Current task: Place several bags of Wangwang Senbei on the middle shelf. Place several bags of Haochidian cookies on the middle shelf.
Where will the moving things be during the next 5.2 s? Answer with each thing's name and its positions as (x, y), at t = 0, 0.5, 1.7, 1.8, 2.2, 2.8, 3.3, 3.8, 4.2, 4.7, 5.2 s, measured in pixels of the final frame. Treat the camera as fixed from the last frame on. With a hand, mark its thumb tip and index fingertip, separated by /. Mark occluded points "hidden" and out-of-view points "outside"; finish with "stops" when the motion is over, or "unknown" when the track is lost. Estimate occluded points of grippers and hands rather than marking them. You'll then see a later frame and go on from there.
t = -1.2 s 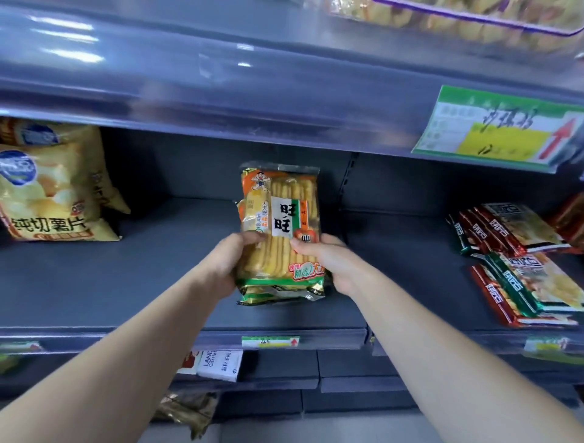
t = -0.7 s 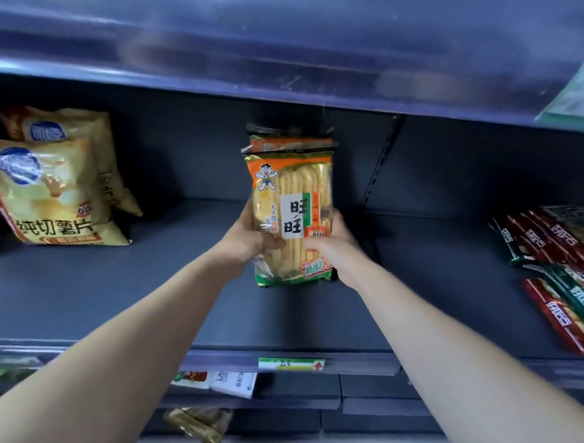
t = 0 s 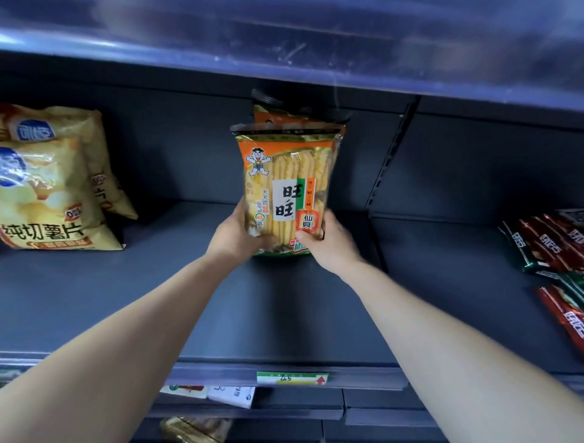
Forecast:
stack of Wangwang Senbei rice cracker bags: (287, 187) (282, 189) (278, 200) stops
Haochidian cookie stack with red top bag: (550, 240) (550, 240) (550, 240) (550, 240) (564, 238) outside outside outside outside outside outside
Haochidian cookie stack with green top bag: (568, 309) (568, 309) (568, 309) (568, 309) (568, 309) (568, 309) (568, 309) (568, 309) (575, 315) (564, 270) (570, 272)
left hand: (276, 241)/(260, 206) (272, 255)/(250, 220) (405, 231)/(343, 205) (456, 235)/(397, 215) outside/(529, 239) outside/(560, 236) (572, 243)/(558, 210) (538, 254)/(510, 217) outside/(567, 293) outside/(551, 216) outside/(559, 185)
right hand: (297, 234)/(309, 217) (300, 252)/(315, 224) (582, 266)/(573, 252) outside outside outside outside (570, 248)/(570, 219) outside outside outside

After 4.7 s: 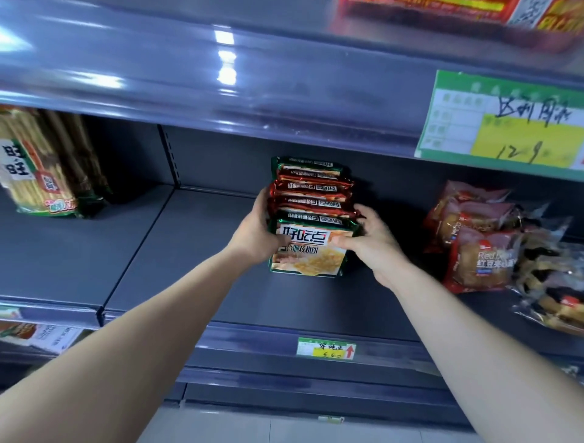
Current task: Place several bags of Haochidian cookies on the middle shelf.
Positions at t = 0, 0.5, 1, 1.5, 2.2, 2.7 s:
Haochidian cookie stack with red top bag: (310, 181) (305, 190) (303, 183) (318, 183) (321, 183) (326, 181)
Haochidian cookie stack with green top bag: (310, 242) (308, 244) (310, 244) (324, 249) (324, 247) (328, 249)
left hand: (290, 240)/(270, 187) (293, 242)/(290, 160) (292, 238)/(293, 166) (323, 234)/(305, 168) (310, 171)/(305, 160) (305, 182)/(314, 199)
right hand: (329, 245)/(348, 203) (313, 239)/(332, 169) (315, 230)/(311, 170) (325, 228)/(327, 174) (344, 178)/(342, 165) (347, 187)/(364, 179)

